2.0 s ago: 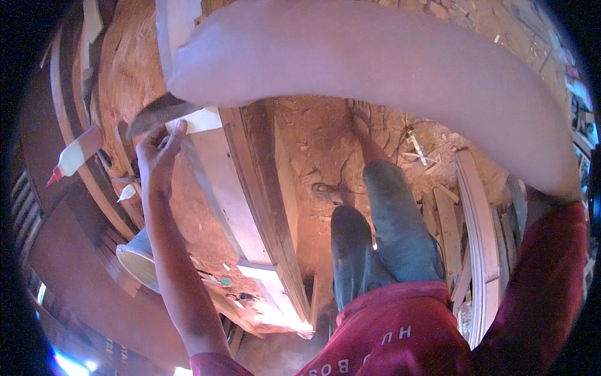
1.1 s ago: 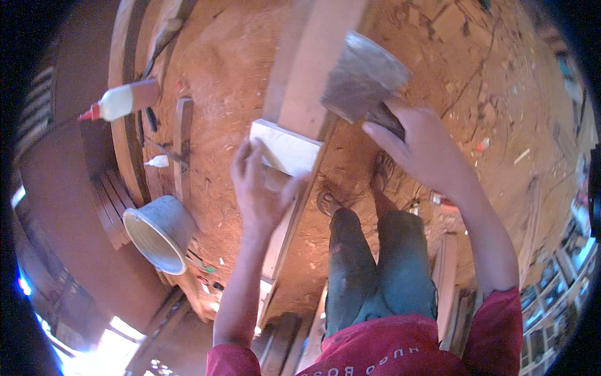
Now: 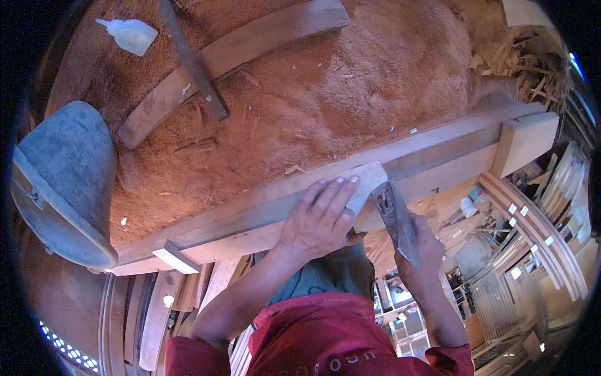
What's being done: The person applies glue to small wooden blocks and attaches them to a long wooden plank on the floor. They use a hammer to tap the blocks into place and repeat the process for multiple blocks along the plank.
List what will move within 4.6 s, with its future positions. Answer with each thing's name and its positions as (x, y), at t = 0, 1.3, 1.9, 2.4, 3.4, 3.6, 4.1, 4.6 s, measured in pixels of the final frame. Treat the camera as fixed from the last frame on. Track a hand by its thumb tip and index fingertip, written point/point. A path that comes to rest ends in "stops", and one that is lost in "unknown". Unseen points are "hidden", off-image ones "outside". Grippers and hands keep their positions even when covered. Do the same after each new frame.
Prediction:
hatchet with dark wooden handle: (400, 226) (467, 158) (471, 159) stops
left hand: (358, 233)/(345, 213) (355, 228)/(362, 182) (370, 220)/(381, 169) (371, 215)/(381, 168) (341, 213)/(359, 176) (342, 214)/(361, 177) (345, 213)/(366, 178) (347, 213)/(367, 180)
right hand: (398, 232)/(405, 214) (457, 182)/(472, 157) (103, 268)/(77, 250) (90, 194)/(92, 181) (398, 206)/(404, 185) (389, 211)/(393, 189) (397, 202)/(389, 180) (395, 150)/(391, 129)

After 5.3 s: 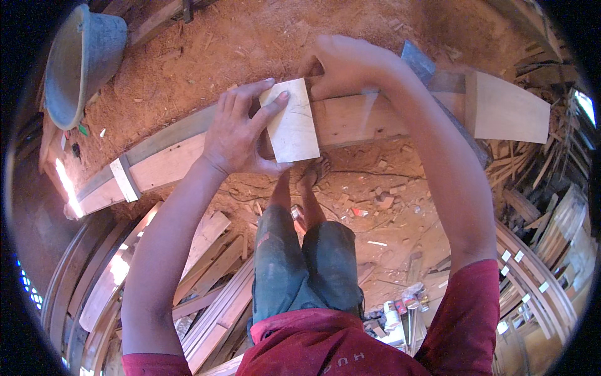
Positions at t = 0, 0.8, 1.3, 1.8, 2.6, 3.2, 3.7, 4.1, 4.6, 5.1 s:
small white glue bottle: outside outside outside hidden hidden outside outside (352, 137) (339, 135) (337, 135)
left hand: (282, 158)/(290, 94) (279, 156)/(288, 94) (280, 154)/(288, 92) (282, 154)/(288, 92) (285, 162)/(290, 94) (293, 170)/(290, 106) (289, 169)/(290, 100) (278, 159)/(286, 95) stops
right hand: (317, 92)/(307, 77) (330, 95)/(323, 72) (341, 143)/(329, 106) (330, 170)/(321, 132) (335, 149)/(323, 115) outside outside (349, 144)/(353, 133) (336, 139)/(342, 133) (333, 141)/(340, 135)

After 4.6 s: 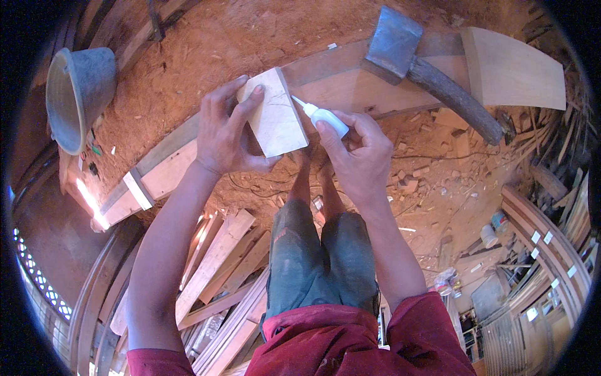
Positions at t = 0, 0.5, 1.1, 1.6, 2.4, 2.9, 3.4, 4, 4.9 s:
small white glue bottle: (325, 119) (323, 121) (332, 147) (337, 160) (320, 103) (318, 106) (319, 106) (356, 109) (364, 103)
right hand: (322, 125)/(330, 117) (320, 127)/(329, 119) (328, 151)/(337, 144) (333, 163)/(341, 156) (316, 104)/(325, 94) (314, 107)/(326, 102) (314, 108)/(325, 102) (356, 117)/(361, 105) (355, 111)/(373, 98)

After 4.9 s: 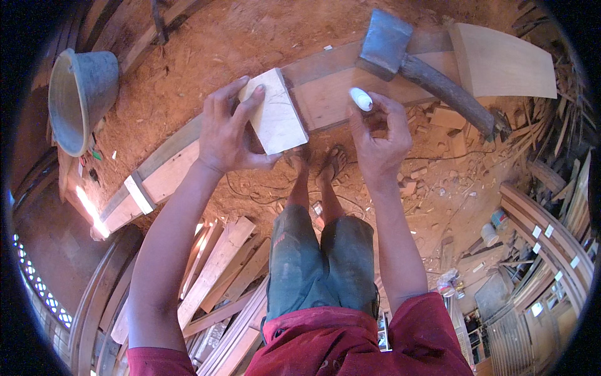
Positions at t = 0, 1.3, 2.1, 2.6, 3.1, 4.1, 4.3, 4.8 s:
left hand: (271, 151)/(263, 88) (267, 85)/(262, 55) (271, 57)/(260, 27) (88, 92)/(87, 86) (112, 80)/(121, 62) (251, 134)/(252, 122) (261, 154)/(248, 124) (301, 177)/(267, 123)
right hand: (353, 109)/(369, 96) (297, 161)/(301, 133) (304, 131)/(288, 105) (310, 140)/(297, 104) (311, 134)/(299, 109) (296, 130)/(286, 107) stops

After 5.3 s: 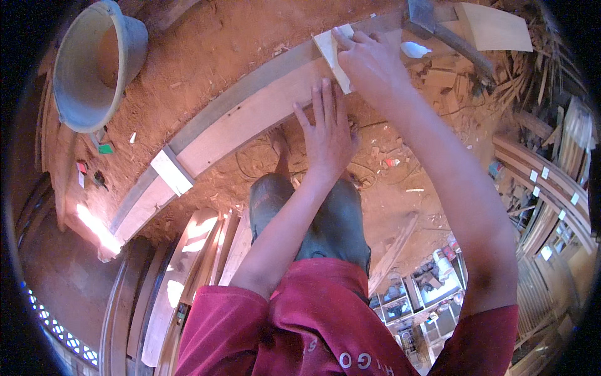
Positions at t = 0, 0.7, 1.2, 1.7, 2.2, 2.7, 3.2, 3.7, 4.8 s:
small white glue bottle: (414, 50) (414, 50) (414, 50) (414, 50) (419, 48) (297, 27) (312, 92) (319, 90) (325, 92)
left hand: (357, 128)/(332, 81) (334, 103)/(313, 47) (329, 84)/(295, 27) (329, 67)/(285, 3) (405, 55)/(417, 35) (307, 46)/(296, 17) (316, 96)/(306, 87) (326, 90)/(317, 87) (330, 90)/(321, 90)
right hand: (358, 74)/(348, 58) (358, 76)/(351, 64) (359, 75)/(351, 59) (361, 75)/(354, 60) (342, 60)/(335, 43) (357, 69)/(348, 53) (361, 77)/(349, 53) stops

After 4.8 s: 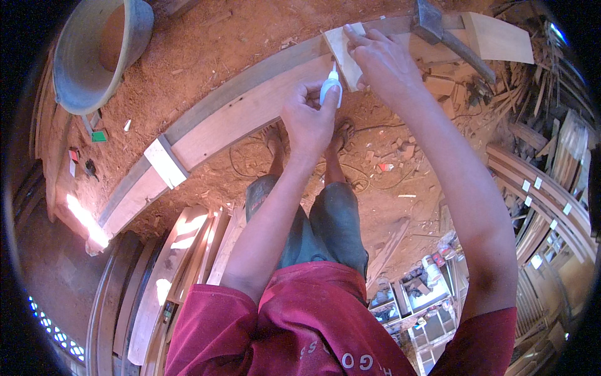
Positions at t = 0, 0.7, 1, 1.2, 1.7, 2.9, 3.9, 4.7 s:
small white glue bottle: (331, 88) (337, 101) (340, 110) (341, 113) (340, 115) (335, 98) (300, 123) (237, 119)
left hand: (336, 87)/(326, 87) (343, 100)/(331, 100) (346, 108)/(334, 108) (345, 113)/(334, 111) (345, 116)/(334, 115) (343, 97)/(330, 97) (307, 131)/(292, 117) (245, 119)/(231, 117)

